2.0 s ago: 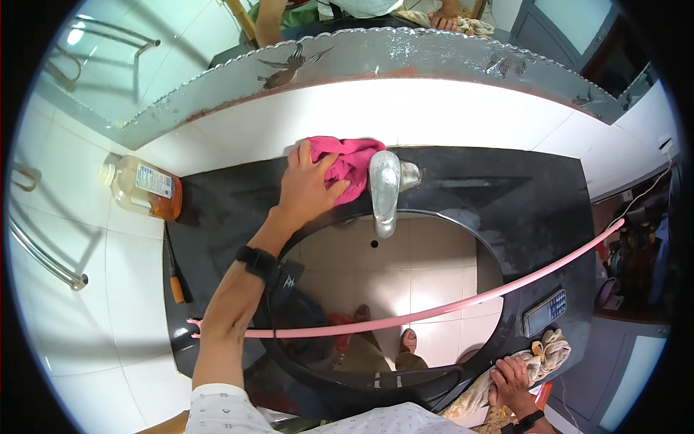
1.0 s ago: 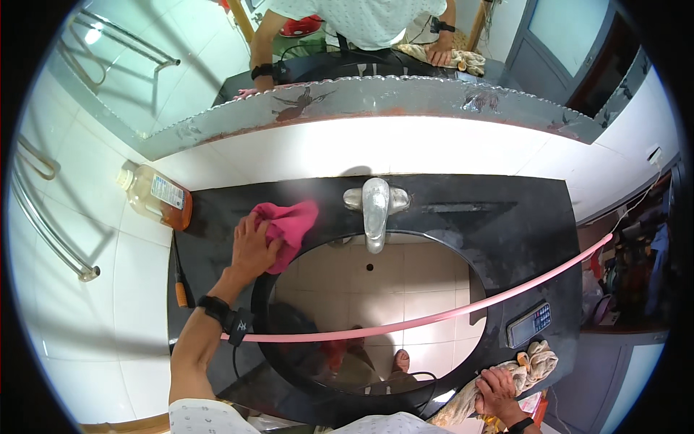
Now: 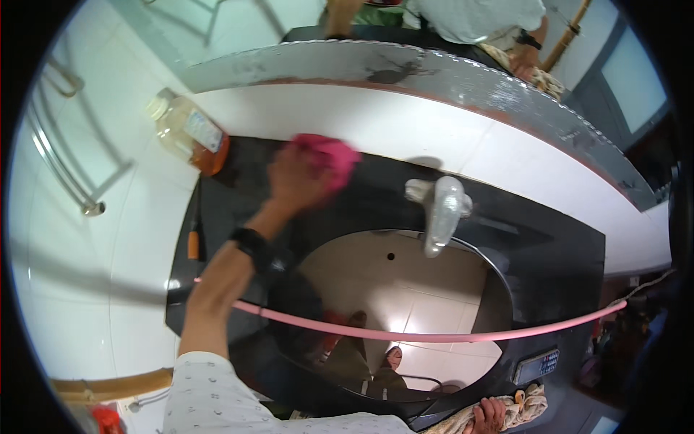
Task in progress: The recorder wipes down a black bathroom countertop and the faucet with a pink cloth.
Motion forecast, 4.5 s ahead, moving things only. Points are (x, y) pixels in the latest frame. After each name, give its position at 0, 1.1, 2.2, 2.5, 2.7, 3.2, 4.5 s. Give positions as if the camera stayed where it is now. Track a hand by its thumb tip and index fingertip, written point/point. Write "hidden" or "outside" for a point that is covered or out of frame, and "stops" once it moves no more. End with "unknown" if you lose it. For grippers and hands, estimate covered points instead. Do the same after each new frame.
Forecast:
pink cloth: (324, 161) (286, 179) (412, 221) (324, 222) (384, 211) (302, 205) (341, 208)
left hand: (325, 173)/(310, 152) (281, 186)/(275, 168) (395, 235)/(408, 204) (313, 233)/(317, 201) (374, 233)/(381, 197) (295, 217)/(291, 184) (330, 237)/(347, 211)

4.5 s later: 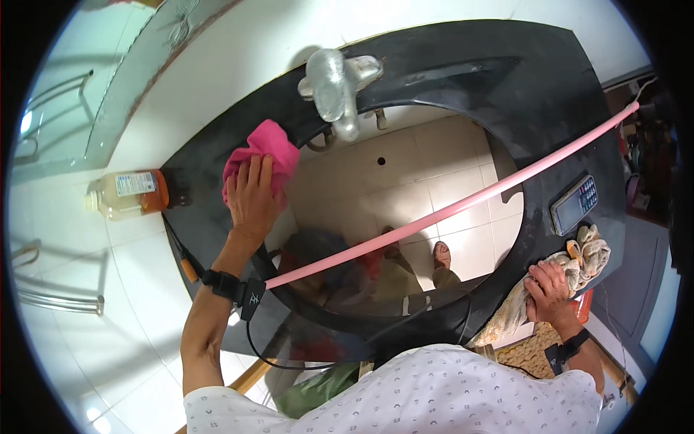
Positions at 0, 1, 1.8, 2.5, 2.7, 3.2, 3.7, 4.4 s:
pink cloth: (264, 158) (300, 126) (369, 107) (266, 175) (251, 167) (333, 99) (335, 98) (319, 64)
left hand: (275, 190)/(268, 157) (321, 154)/(322, 127) (362, 134)/(379, 102) (261, 199)/(258, 165) (245, 178)/(234, 149) (337, 80)/(328, 52) (337, 92)/(315, 60) (330, 40)/(312, 36)

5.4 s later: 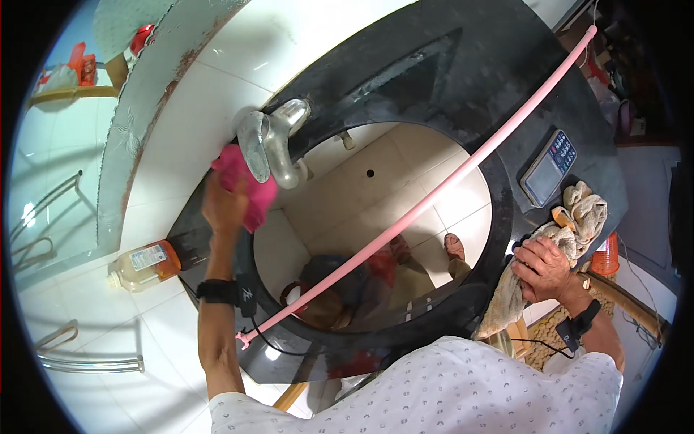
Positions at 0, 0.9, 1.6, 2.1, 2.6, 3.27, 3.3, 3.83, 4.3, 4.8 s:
pink cloth: (245, 182) (313, 161) (334, 126) (315, 143) (281, 174) (270, 186) (260, 198) (247, 209) (258, 217) (389, 268)
left hand: (234, 173)/(219, 171) (328, 175)/(310, 161) (360, 149)/(333, 115) (330, 170)/(297, 136) (304, 184)/(274, 150) (290, 201)/(274, 160) (282, 207)/(265, 166) (237, 212)/(234, 194) (249, 219)/(248, 201) (357, 282)/(373, 251)
right hand: (526, 281)/(517, 267) (527, 283)/(520, 269) (521, 286)/(515, 272) (522, 284)/(516, 272) (524, 285)/(518, 271) (528, 282)/(520, 268) (527, 282)/(520, 268) (525, 283)/(518, 271) (529, 282)/(520, 269) (447, 292)/(439, 249)

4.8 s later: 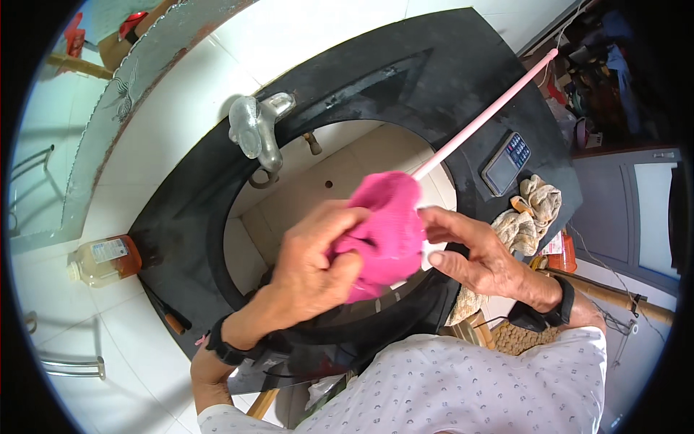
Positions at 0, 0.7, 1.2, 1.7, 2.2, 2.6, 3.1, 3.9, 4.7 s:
pink cloth: (380, 233) (359, 103) (339, 78) (335, 78) (318, 76) (311, 82) (312, 87) (326, 89) (319, 86)
left hand: (348, 249)/(365, 217) (264, 190)/(246, 153) (220, 208)/(201, 188) (216, 210)/(199, 188) stops
right hand: (432, 256)/(421, 218) (372, 63)/(358, 64) (323, 107)/(313, 89) (323, 111)/(311, 92) (311, 103)/(290, 87) (303, 113)/(277, 95) (304, 127)/(275, 104) (303, 128)/(281, 102) (298, 122)/(269, 99)

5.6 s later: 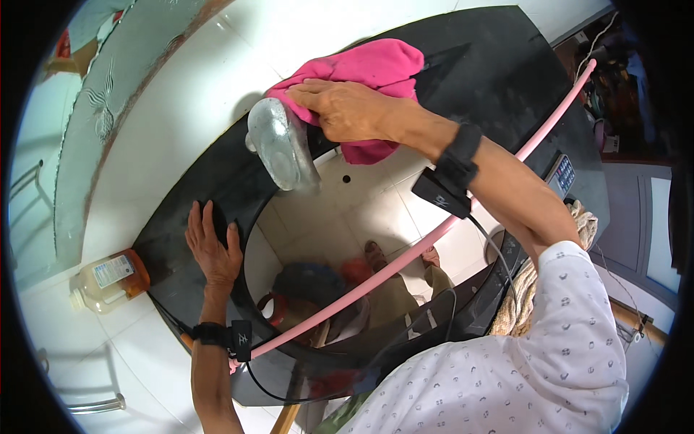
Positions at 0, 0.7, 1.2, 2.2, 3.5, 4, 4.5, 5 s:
pink cloth: (359, 90) (335, 105) (318, 109) (308, 109) (312, 126) (298, 116) (310, 126) (304, 118)
right hand: (320, 117)/(289, 92) (329, 98)/(289, 85) (301, 129)/(249, 121) (279, 148)/(259, 138) (247, 118)/(255, 125) (282, 186)/(275, 175) (245, 119)/(257, 129) (279, 166)/(276, 153)

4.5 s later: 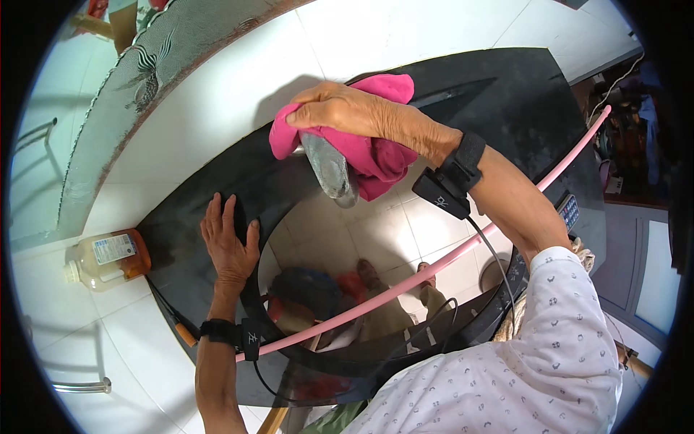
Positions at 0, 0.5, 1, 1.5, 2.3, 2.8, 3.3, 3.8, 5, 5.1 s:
pink cloth: (352, 135) (353, 127) (376, 130) (388, 126) (383, 131) (376, 127) (405, 139) (357, 160) (389, 197) (356, 232)
right hand: (291, 116)/(297, 127) (322, 170)/(317, 156) (334, 101)/(328, 105) (347, 122)/(333, 98) (333, 106)/(326, 105) (326, 114)/(316, 106) (366, 152)/(353, 136) (367, 186)/(336, 159) (406, 202)/(372, 180) (379, 242)/(341, 230)

